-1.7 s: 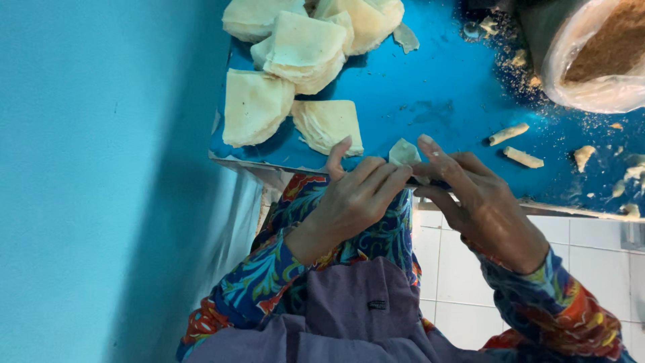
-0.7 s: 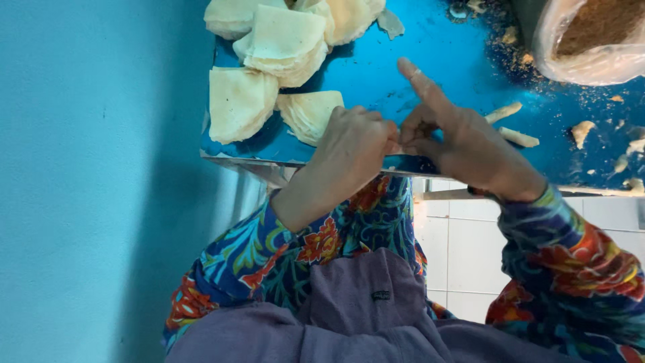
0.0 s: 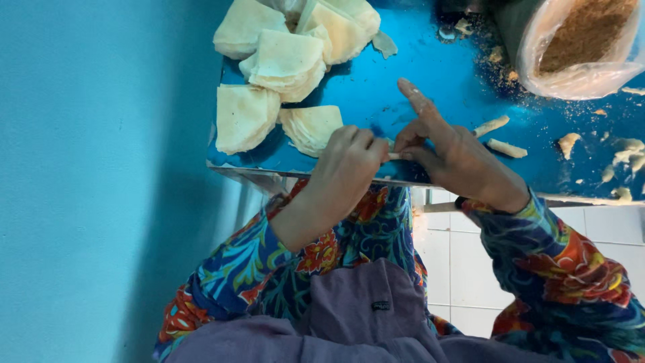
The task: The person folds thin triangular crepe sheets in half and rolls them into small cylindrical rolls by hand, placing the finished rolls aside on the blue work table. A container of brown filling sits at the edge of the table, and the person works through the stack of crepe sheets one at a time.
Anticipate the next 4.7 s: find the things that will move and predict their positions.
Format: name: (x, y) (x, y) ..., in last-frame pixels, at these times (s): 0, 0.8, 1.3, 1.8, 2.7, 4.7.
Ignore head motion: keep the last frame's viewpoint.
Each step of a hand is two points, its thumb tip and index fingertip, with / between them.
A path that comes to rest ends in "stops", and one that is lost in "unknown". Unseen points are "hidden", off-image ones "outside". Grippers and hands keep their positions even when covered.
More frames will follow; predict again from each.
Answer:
thin crepe sheet roll: (394, 154) (392, 156) (390, 151) (482, 144) (489, 145) (489, 145)
thin crepe sheet roll: hidden hidden hidden hidden (350, 108) (404, 160)
left hand: (376, 158)/(379, 153) (373, 170)/(369, 168) (358, 170)/(348, 132) (326, 175)/(325, 152) (310, 175)/(323, 141) (386, 188)/(386, 173)
right hand: (406, 157)/(404, 84) (416, 171)/(402, 132) (397, 155)/(405, 105) (464, 150)/(490, 104) (371, 109)/(384, 58) (623, 200)/(613, 161)

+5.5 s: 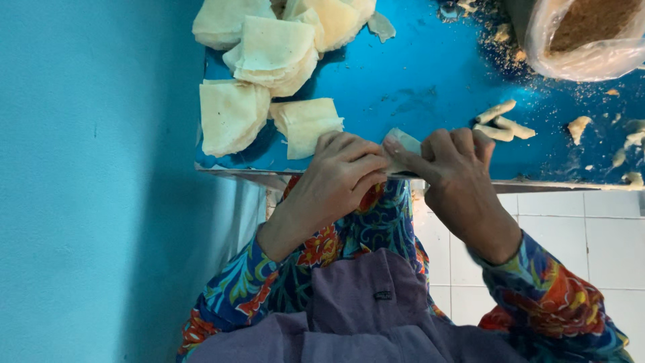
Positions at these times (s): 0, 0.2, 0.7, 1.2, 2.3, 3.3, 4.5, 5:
plastic-lined container of brown filling: (587, 28) (587, 28) (587, 28) (587, 28) (597, 23) hidden (575, 43) (575, 43)
left hand: (385, 177)/(385, 165) (382, 177)/(382, 166) (381, 171)/(380, 163) (368, 174)/(383, 162) (367, 167)/(380, 155) (368, 166)/(380, 155) (367, 165)/(382, 150) (375, 170)/(387, 158)
right hand: (429, 168)/(389, 148) (449, 160)/(411, 155) (443, 158)/(406, 137) (644, 25)/(615, 7) outside unknown

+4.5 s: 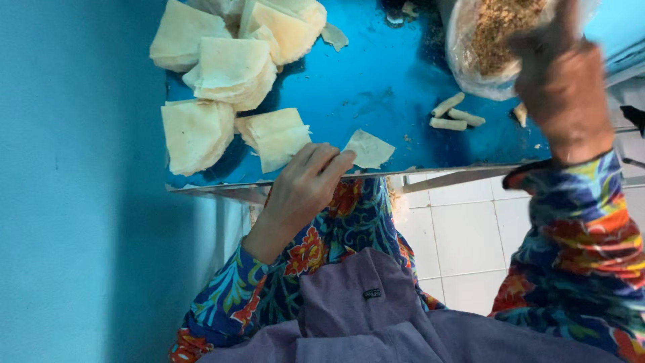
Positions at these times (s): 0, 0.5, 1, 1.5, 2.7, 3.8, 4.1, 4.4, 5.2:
left hand: (337, 170)/(347, 154) (345, 174)/(354, 161) (341, 176)/(347, 165) (346, 169)/(347, 166) (354, 171)/(366, 158) (353, 151)/(361, 144) (356, 158)/(356, 164) (356, 150)/(357, 147) (347, 146)/(346, 151)
right hand: (516, 54)/(534, 13) (512, 29)/outside (368, 151)/(378, 73) (393, 148)/(404, 90) (397, 151)/(387, 88) (377, 148)/(362, 80) (388, 156)/(368, 105) (378, 146)/(362, 82) (383, 148)/(373, 92)

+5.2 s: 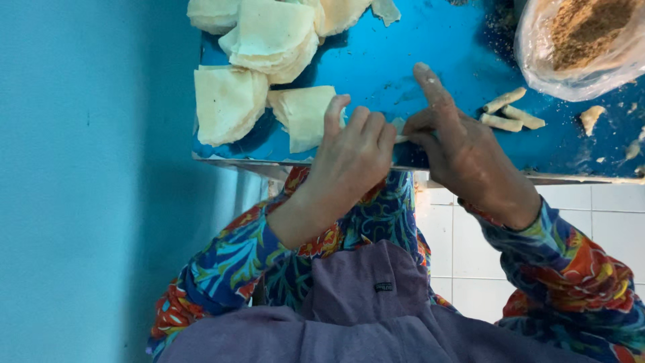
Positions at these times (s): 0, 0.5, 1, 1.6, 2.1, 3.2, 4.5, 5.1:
thin crepe sheet roll: (400, 136) (406, 124) (488, 110) (492, 110) (528, 142) hidden hidden hidden
thin triangular crepe sheet: hidden hidden hidden hidden hidden hidden (338, 108) (427, 114)
small stack of crepe sheets: (304, 117) (304, 117) (304, 117) (304, 117) (317, 117) (351, 134) (332, 114) (348, 106)
left hand: (382, 133)/(381, 138) (411, 156)/(392, 114) (357, 148)/(344, 106) (346, 151)/(344, 118) (314, 125)/(306, 77) (348, 127)/(350, 109) (315, 137)/(320, 122) (363, 117)/(360, 84)
right hand: (422, 140)/(423, 77) (434, 150)/(417, 97) (491, 115)/(521, 59) (499, 132)/(499, 73) (520, 166)/(545, 92) (384, 179)/(422, 105) (356, 152)/(343, 91) (444, 93)/(454, 40)

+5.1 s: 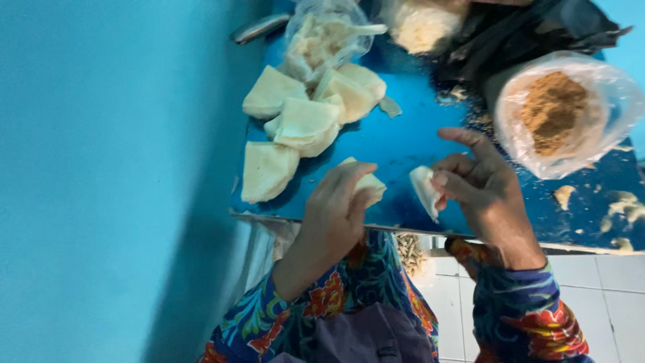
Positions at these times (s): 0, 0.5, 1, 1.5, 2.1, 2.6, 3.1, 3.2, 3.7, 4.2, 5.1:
thin triangular crepe sheet: (425, 191) (433, 187) (422, 200) (414, 209) stops
small stack of crepe sheets: (361, 183) (348, 187) stops
left hand: (372, 191)/(370, 165) (423, 177)/(428, 170) (397, 214)/(401, 209) (385, 226)/(392, 216) (387, 227)/(394, 219) (395, 228)/(398, 219) (393, 223)/(399, 218) (393, 222)/(400, 217) (392, 222)/(397, 215) (386, 220)/(394, 215) (388, 216)/(393, 218)
right hand: (438, 175)/(443, 136) (446, 192)/(468, 143) (498, 227)/(491, 198) (621, 259)/(606, 213) (607, 253)/(580, 211) (444, 210)/(414, 184) (445, 205)/(417, 183) (452, 201)/(428, 178) (449, 192)/(437, 153) (577, 142)/(582, 124) (473, 179)/(493, 147)

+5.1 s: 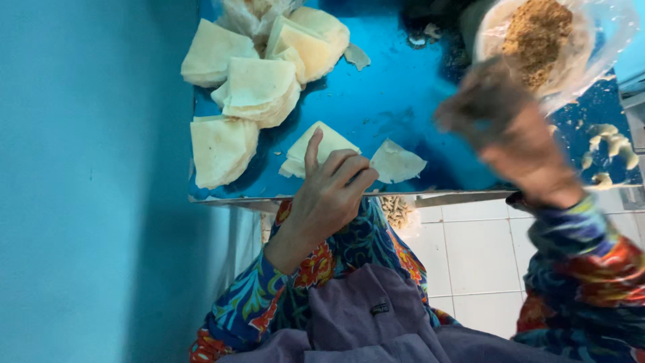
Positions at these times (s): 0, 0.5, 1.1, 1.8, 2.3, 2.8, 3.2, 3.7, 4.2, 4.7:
thin triangular crepe sheet: (396, 162) (392, 162) (397, 162) (395, 158) (392, 152) (391, 154) (387, 158) (388, 159) (387, 155) (388, 147)
left hand: (365, 176)/(371, 177) (368, 173)/(374, 177) (373, 178)/(383, 164) (385, 174)/(387, 171) (379, 160)/(386, 159) (383, 162)/(386, 160) (378, 154)/(380, 156) (375, 154)/(377, 152) (369, 162)/(370, 169) (394, 168)/(381, 125)
right hand: (451, 125)/(471, 86) (414, 168)/(402, 147) (427, 158)/(424, 131) (413, 159)/(410, 124) (399, 160)/(385, 111) (406, 164)/(392, 120) (400, 158)/(389, 107) (400, 156)/(391, 108) (404, 160)/(397, 126) (417, 175)/(396, 127)

